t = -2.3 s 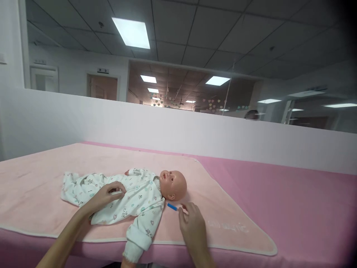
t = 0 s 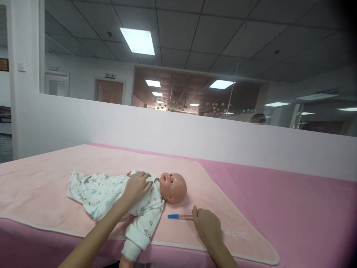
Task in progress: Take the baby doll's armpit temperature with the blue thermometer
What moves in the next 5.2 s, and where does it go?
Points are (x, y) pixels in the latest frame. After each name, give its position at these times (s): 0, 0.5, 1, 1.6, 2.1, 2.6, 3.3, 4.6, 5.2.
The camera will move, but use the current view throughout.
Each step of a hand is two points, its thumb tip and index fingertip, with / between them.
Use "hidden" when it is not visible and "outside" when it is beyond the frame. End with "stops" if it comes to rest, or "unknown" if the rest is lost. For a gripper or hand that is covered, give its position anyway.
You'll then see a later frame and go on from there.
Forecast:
left hand: (151, 182)/(150, 179) (153, 186)/(152, 188) (151, 186)/(152, 186) (148, 183)/(150, 185) (147, 182)/(149, 184) (147, 182)/(148, 187) (148, 186)/(149, 185) (136, 190)/(138, 184) (134, 190)/(137, 183)
right hand: (196, 208)/(199, 220) (194, 210)/(196, 218) (175, 200)/(175, 204) (151, 187)/(148, 178) (150, 186)/(147, 181) (151, 185)/(148, 181) (154, 185)/(152, 179) (143, 191)/(139, 187) (141, 191)/(139, 188)

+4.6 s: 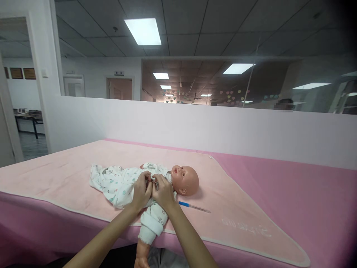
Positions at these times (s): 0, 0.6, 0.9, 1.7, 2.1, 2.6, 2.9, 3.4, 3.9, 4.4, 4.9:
left hand: (149, 181)/(151, 175) (147, 181)/(149, 174) (148, 181)/(149, 172) (138, 183)/(140, 181) (137, 181)/(140, 180) (138, 183)/(140, 177) (138, 183)/(141, 180) (138, 183)/(143, 181) (138, 184)/(144, 182) (139, 181)/(142, 181) (162, 168)/(165, 168)

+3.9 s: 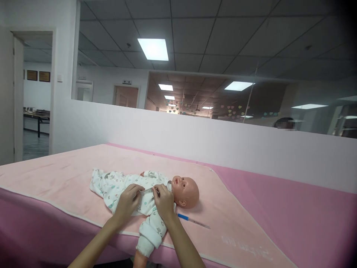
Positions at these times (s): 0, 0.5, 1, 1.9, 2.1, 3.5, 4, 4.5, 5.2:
blue-tipped thermometer pen: (193, 221) (193, 221) (193, 221) (197, 227) (175, 192) hidden hidden hidden hidden
left hand: (139, 192)/(145, 190) (140, 189)/(143, 189) (163, 177)/(165, 177) (153, 172)/(153, 174) (153, 170)/(153, 173) (161, 175)/(164, 174) (157, 175)/(161, 175) (156, 176)/(159, 175) (155, 177)/(158, 173)
right hand: (155, 187)/(153, 190) (157, 187)/(154, 187) (160, 187)/(157, 188) (206, 228)/(203, 233) (184, 197)/(183, 200) (162, 178)/(159, 173) (164, 183)/(164, 185) (180, 172)/(183, 180) (194, 176)/(189, 180)

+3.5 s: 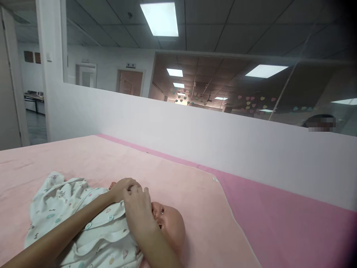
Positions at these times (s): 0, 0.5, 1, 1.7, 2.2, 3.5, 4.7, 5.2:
left hand: (135, 192)/(142, 190) (130, 192)/(137, 190) (126, 195)/(135, 191) (123, 197)/(133, 189) (123, 196)/(132, 188) (123, 197)/(133, 189) (123, 196)/(133, 188) (127, 195)/(132, 186)
right hand: (130, 204)/(127, 193) (125, 220)/(126, 221) (155, 202)/(158, 216) (175, 217)/(168, 218) (181, 218)/(177, 219) (176, 215)/(168, 219) (176, 217)/(171, 222) (176, 217)/(171, 220)

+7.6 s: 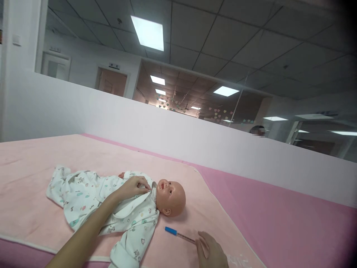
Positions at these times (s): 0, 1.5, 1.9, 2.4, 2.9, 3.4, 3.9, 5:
left hand: (149, 190)/(151, 191) (147, 187)/(148, 190) (146, 191)/(150, 190) (145, 190)/(149, 190) (142, 191)/(142, 192) (145, 189)/(146, 186) (146, 187)/(147, 185) (135, 191)/(138, 188)
right hand: (200, 237)/(197, 234) (148, 192)/(145, 188) (148, 192)/(145, 189) (148, 192)/(144, 187) (148, 193)/(143, 189) (145, 194)/(142, 188) (146, 193)/(142, 187) (138, 195)/(135, 195)

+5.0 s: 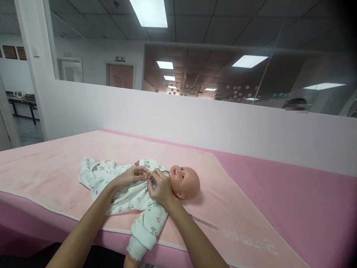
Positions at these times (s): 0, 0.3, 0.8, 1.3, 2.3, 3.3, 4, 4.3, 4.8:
left hand: (148, 177)/(151, 175) (148, 176)/(150, 173) (147, 173)/(148, 173) (147, 176)/(146, 175) (145, 181)/(148, 173) (144, 178)/(149, 173) (144, 173)/(149, 171) (145, 174)/(149, 172) (135, 178)/(139, 175)
right hand: (151, 180)/(148, 181) (151, 180)/(148, 180) (151, 176)/(149, 177) (150, 177)/(149, 178) (147, 179)/(147, 176) (148, 177)/(147, 174) (146, 178)/(146, 179) (144, 180)/(144, 176) (135, 179)/(133, 174)

